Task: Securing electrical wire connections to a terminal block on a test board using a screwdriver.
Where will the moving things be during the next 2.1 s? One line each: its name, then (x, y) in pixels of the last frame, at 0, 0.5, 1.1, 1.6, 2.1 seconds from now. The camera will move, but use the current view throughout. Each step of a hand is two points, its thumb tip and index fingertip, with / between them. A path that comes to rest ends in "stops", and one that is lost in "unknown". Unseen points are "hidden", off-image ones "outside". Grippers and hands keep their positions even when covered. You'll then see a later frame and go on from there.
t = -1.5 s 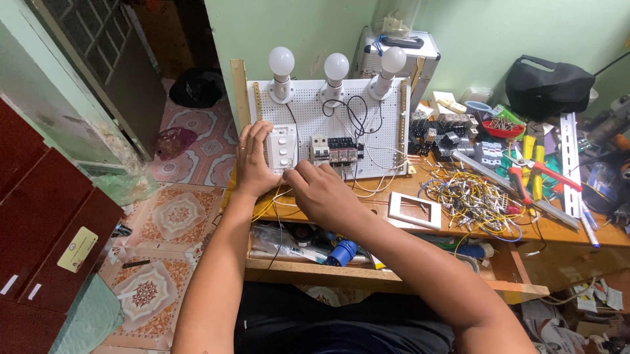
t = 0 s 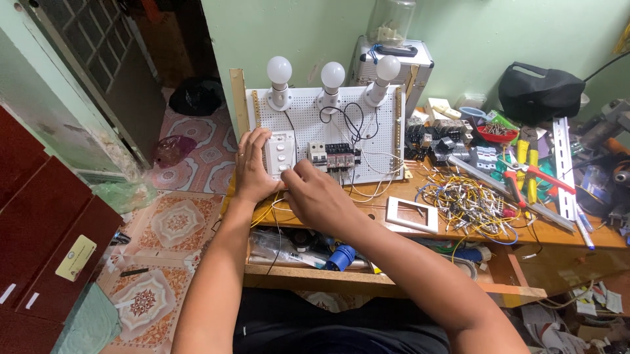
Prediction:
right hand: (285, 193)/(289, 184) (284, 191)/(292, 182) (287, 189)/(296, 188) (286, 183)/(295, 183) (288, 178)/(300, 175)

